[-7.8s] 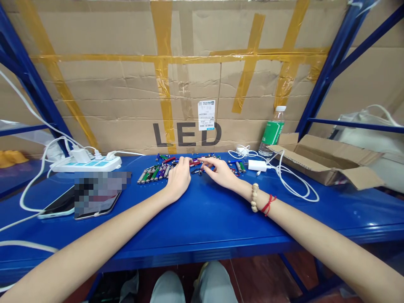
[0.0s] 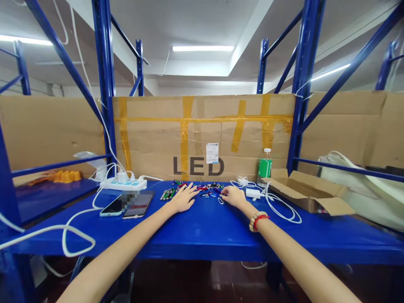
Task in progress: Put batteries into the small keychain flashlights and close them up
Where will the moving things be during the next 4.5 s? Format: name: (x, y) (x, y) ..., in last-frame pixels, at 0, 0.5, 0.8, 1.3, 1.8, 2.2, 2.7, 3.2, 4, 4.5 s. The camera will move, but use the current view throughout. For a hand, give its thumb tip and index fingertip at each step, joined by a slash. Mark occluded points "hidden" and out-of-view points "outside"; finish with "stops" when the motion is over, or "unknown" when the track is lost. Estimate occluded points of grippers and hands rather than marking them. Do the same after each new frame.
blue-purple keychain flashlight: hidden hidden (215, 174) (202, 181) (214, 188) (215, 192) (208, 187) (205, 189) (210, 192) (211, 193)
left hand: (193, 199)/(200, 193) (195, 190)/(199, 181) (212, 188)/(209, 173) (203, 182)/(205, 182) (212, 192)/(213, 189) (215, 197)/(215, 189) (210, 189)/(208, 185) (207, 189)/(204, 185) (212, 193)/(210, 193) (212, 194)/(210, 194)
right hand: (224, 196)/(222, 195) (214, 185)/(217, 185) (215, 174)/(214, 172) (205, 179)/(204, 177) (212, 190)/(212, 186) (211, 193)/(211, 189) (212, 191)/(212, 189) (213, 191)/(213, 188) (210, 192)/(211, 190) (210, 192)/(211, 191)

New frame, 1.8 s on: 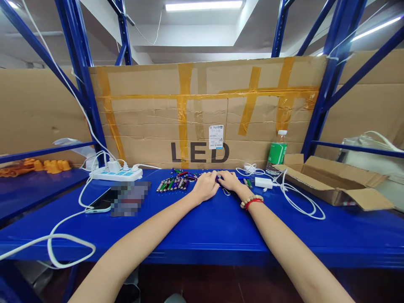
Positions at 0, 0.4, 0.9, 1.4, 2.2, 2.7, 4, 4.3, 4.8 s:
blue-purple keychain flashlight: (218, 178) (220, 182) (211, 177) (208, 179) (213, 183) (215, 183) (206, 176) stops
left hand: (216, 183)/(217, 179) (220, 188)/(219, 179) (213, 179)/(211, 175) (210, 180)/(207, 175) (216, 183)/(213, 184) (216, 185)/(214, 184) (209, 176)/(209, 174) (209, 177)/(208, 175) (207, 178)/(206, 178)
right hand: (216, 179)/(216, 175) (215, 182)/(214, 178) (216, 180)/(216, 178) (216, 180)/(217, 177) (213, 182)/(214, 180) (213, 182)/(214, 181) (208, 172)/(207, 173) (207, 173)/(207, 175) (205, 177)/(206, 177)

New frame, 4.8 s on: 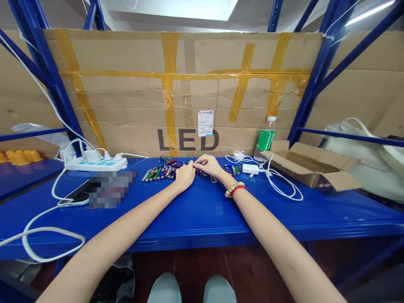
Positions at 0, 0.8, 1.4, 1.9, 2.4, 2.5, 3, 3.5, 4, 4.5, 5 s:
blue-purple keychain flashlight: (193, 165) (195, 165) (195, 167) (194, 166) (181, 159) (183, 159) (192, 163) (198, 168) (194, 163) stops
left hand: (194, 166)/(194, 166) (198, 164)/(195, 167) (197, 167)/(196, 168) (196, 166)/(196, 167) (184, 155)/(185, 159) (185, 156)/(186, 159) (195, 160)/(194, 165) (200, 167)/(198, 169) (196, 164)/(194, 166) (196, 165)/(195, 166) (200, 163)/(197, 166)
right hand: (193, 165)/(194, 165) (203, 163)/(204, 164) (203, 167)/(201, 165) (193, 160)/(194, 154) (204, 163)/(201, 161) (204, 165)/(202, 164) (205, 169)/(206, 168) (205, 165)/(206, 169) (196, 157)/(196, 160) (193, 160)/(194, 165) (207, 163)/(210, 166)

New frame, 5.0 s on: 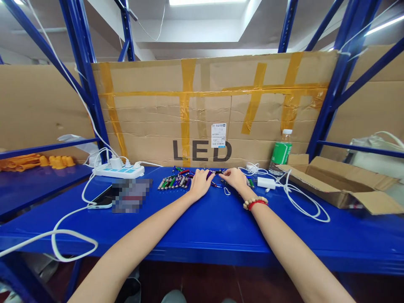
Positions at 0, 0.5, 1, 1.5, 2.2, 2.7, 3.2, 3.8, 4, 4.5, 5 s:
blue-purple keychain flashlight: (209, 175) (208, 175) (208, 174) (206, 174) (209, 173) (210, 171) (211, 173) (212, 175) (213, 176) (216, 179) (217, 180)
left hand: (213, 174)/(211, 177) (213, 174)/(211, 176) (210, 174)/(209, 176) (206, 174)/(207, 176) (212, 173)/(211, 172) (212, 173)/(211, 171) (214, 175)/(212, 172) (216, 178)/(214, 173) (216, 178)/(215, 174) (219, 181)/(219, 179) (219, 182)/(219, 180)
right hand: (220, 174)/(223, 178) (217, 180)/(217, 181) (211, 166)/(211, 168) (201, 170)/(206, 176) (226, 181)/(225, 179) (222, 183)/(220, 182) (223, 183)/(222, 183) (221, 184)/(221, 183) (220, 183)/(220, 183) (220, 183)/(220, 182) (219, 177)/(220, 177)

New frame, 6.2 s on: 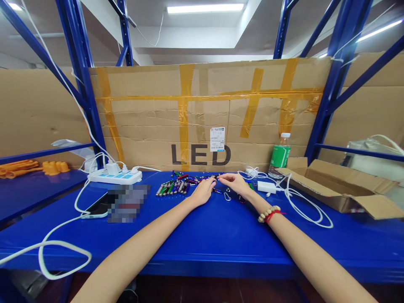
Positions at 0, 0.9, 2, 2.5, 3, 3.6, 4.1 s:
right hand: (219, 179)/(216, 178) (217, 183)/(216, 181) (218, 187)/(222, 188) (219, 183)/(221, 186) (220, 185)/(223, 187) (218, 181)/(217, 179) (220, 185)/(218, 181)

